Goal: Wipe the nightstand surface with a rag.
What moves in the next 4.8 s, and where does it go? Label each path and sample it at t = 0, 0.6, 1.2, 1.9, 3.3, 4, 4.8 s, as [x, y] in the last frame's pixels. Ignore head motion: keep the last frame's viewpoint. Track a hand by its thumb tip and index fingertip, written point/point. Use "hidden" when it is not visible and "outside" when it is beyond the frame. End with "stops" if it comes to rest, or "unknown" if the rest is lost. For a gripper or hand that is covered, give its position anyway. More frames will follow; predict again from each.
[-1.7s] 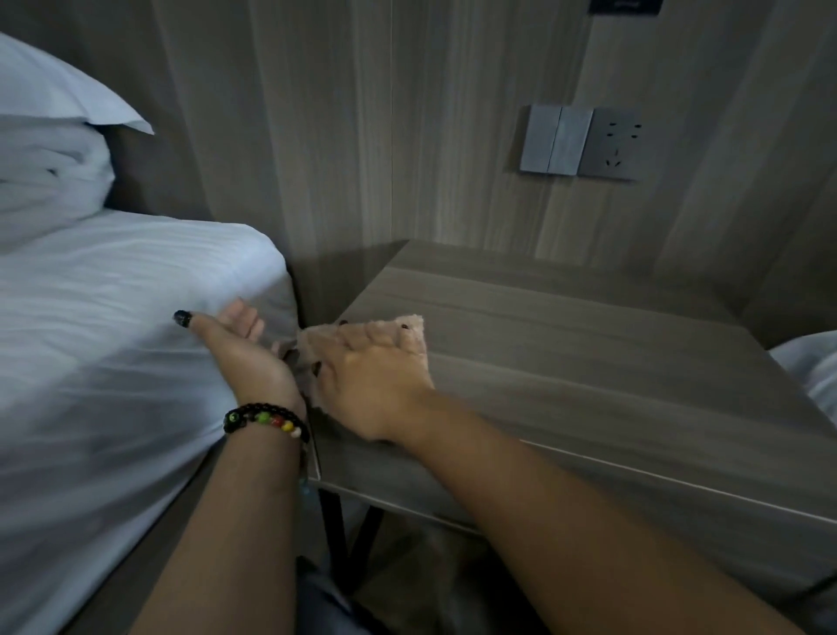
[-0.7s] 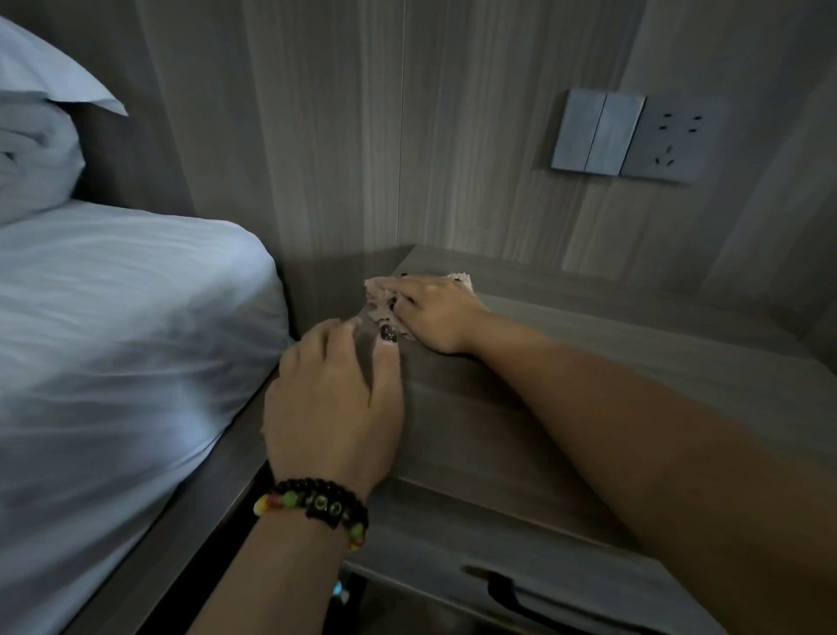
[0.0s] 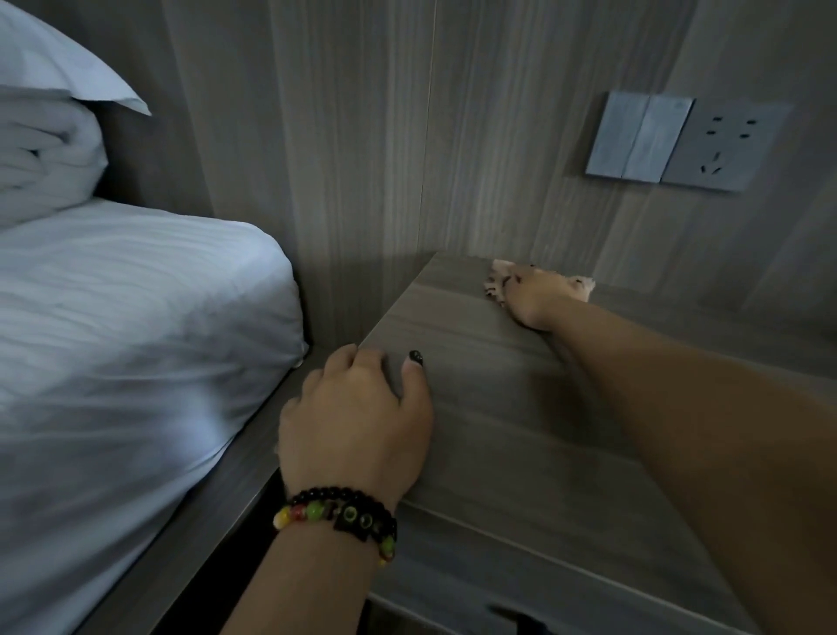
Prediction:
pinkish-beige rag: [534, 285] [647, 504] [805, 566] outside [632, 321] [723, 383] [692, 334]
left hand: [414, 353]/[391, 357] [446, 393]/[431, 348] [640, 467]/[624, 402] [641, 410]/[602, 377] [513, 359]/[495, 332] [527, 379]/[528, 350] [550, 401]/[511, 353]
right hand: [501, 279]/[505, 276] [650, 540]/[570, 443] [785, 574]/[714, 489] outside [582, 319]/[578, 307] [675, 381]/[653, 356] [674, 327]/[658, 310]

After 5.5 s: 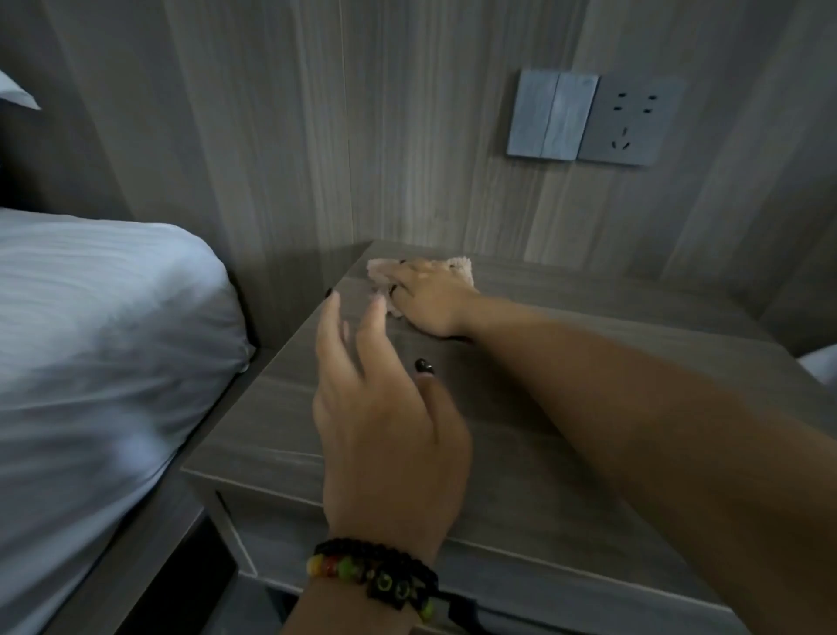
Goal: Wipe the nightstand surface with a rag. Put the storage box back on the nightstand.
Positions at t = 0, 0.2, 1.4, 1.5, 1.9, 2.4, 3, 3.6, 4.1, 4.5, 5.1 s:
pinkish-beige rag: [418, 278] [439, 327] outside stops
black leather hotel storage box: outside outside outside outside outside outside outside outside [599, 403] [474, 394] [480, 358]
black remote with white labels on its back: hidden hidden outside outside outside outside outside outside [497, 231] [354, 285] [366, 284]
slim black remote: outside outside outside outside outside outside outside outside [755, 373] [502, 381] [563, 343]
left hand: [423, 373]/[385, 298] [416, 368]/[386, 299] outside outside unknown
right hand: [395, 285]/[385, 264] [394, 357]/[385, 315] outside outside unknown

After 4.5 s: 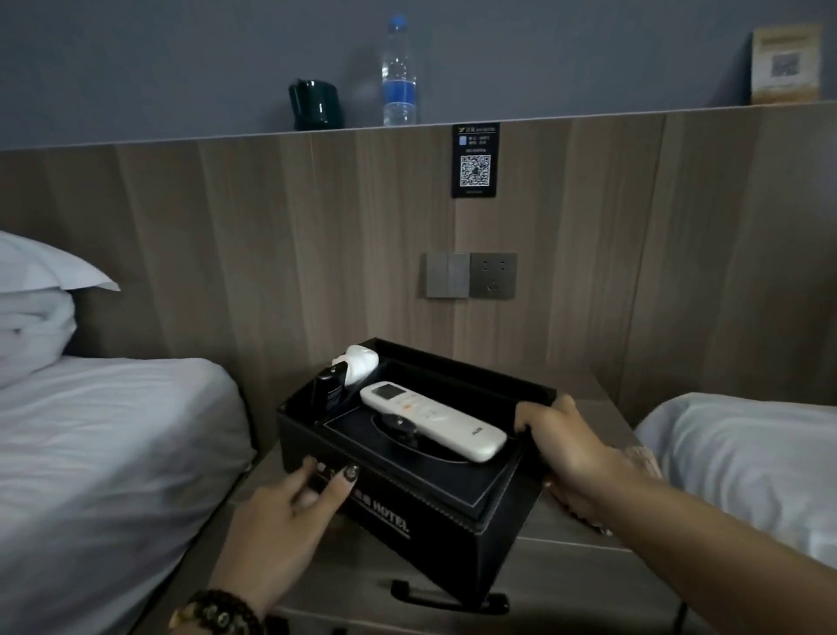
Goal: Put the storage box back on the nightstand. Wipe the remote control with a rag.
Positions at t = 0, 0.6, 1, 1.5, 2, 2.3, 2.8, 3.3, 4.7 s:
black leather hotel storage box: [418, 458] [414, 429] [395, 391] [396, 372] [388, 374] [386, 374] [396, 376] stops
black remote with white labels on its back: [328, 388] [335, 387] [357, 369] [377, 358] [375, 359] [379, 337] [499, 425] [486, 430] [450, 437]
slim black remote: [399, 428] [423, 405] [432, 362] [433, 339] stops
left hand: [348, 465]/[316, 445] [341, 419]/[317, 409] [379, 419]/[335, 404] [379, 401]/[350, 379] [365, 401]/[339, 362] [316, 394]/[298, 361] [494, 451]/[477, 386] [499, 418]/[518, 418] [462, 415]/[492, 411]
right hand: [512, 419]/[521, 408] [447, 463]/[502, 391] [452, 388]/[490, 360] [452, 361]/[476, 350] [368, 327]/[382, 346] [377, 290]/[379, 313] [510, 365]/[502, 402] [600, 452]/[581, 424] [668, 398]/[663, 447]

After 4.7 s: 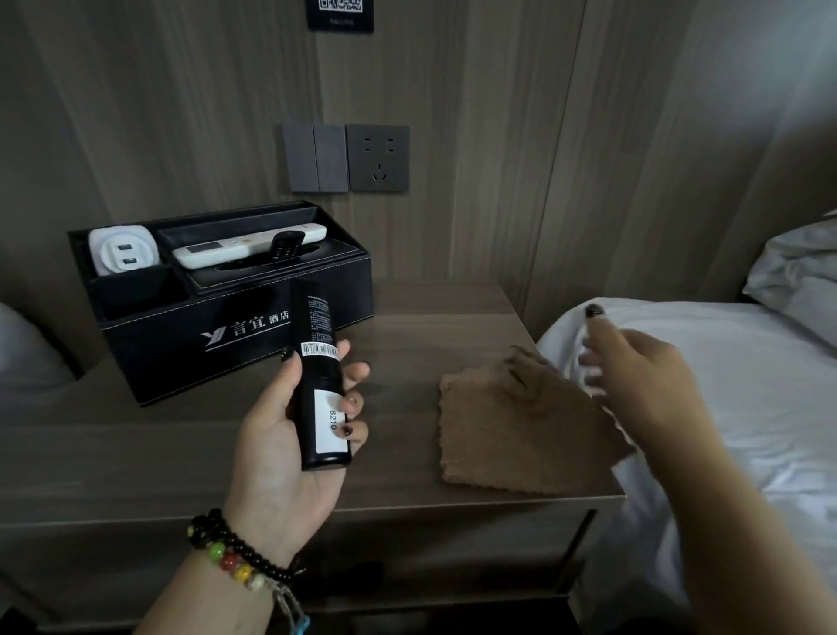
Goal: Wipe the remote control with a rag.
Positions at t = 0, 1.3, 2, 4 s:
pinkish-beige rag: [526, 429] [479, 421] [439, 342] hidden
black remote with white labels on its back: [318, 374] [317, 380] [338, 367] hidden
right hand: [578, 307]/[567, 366] [443, 394]/[469, 383] [435, 330]/[437, 276] unknown

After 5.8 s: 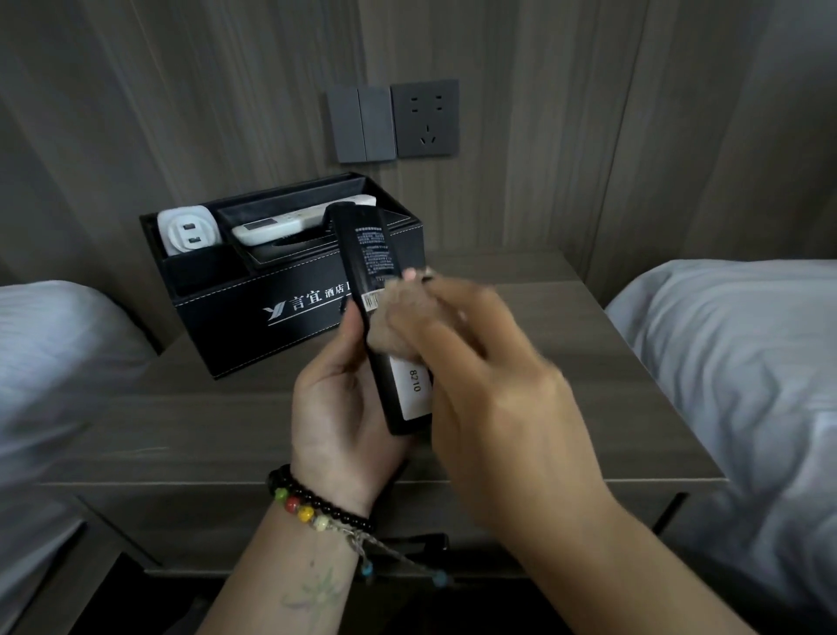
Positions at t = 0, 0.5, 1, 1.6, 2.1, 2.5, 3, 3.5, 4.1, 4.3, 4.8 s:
pinkish-beige rag: hidden [479, 253] [434, 336] [390, 388] [404, 391] [432, 344] [491, 235] [479, 248] [370, 434] [354, 459] [619, 392]
black remote with white labels on its back: hidden [432, 374] [406, 355] [354, 304] [355, 306] [413, 327] [453, 371] [446, 379] [352, 311] [338, 339] [494, 257]

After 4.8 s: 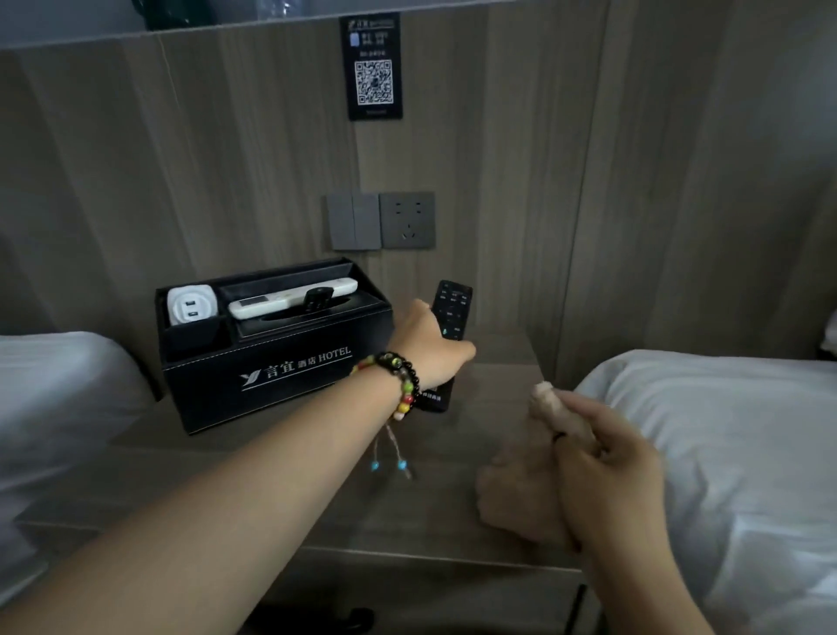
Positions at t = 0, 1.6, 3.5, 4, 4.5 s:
pinkish-beige rag: [530, 478] [501, 481] [344, 471] [300, 486] [400, 345]
black remote with white labels on its back: [443, 343] [487, 375] [487, 375] [487, 375] hidden
slim black remote: [318, 299] [313, 271] [300, 422] [318, 413] [362, 453]
left hand: [471, 348]/[441, 325] [313, 248]/[306, 249] [263, 373]/[312, 356] [312, 384]/[371, 371] [378, 395]/[419, 401]
right hand: [551, 419]/[541, 397] [526, 448]/[505, 407] [357, 519]/[312, 476] [326, 517]/[283, 477] [431, 384]/[395, 329]

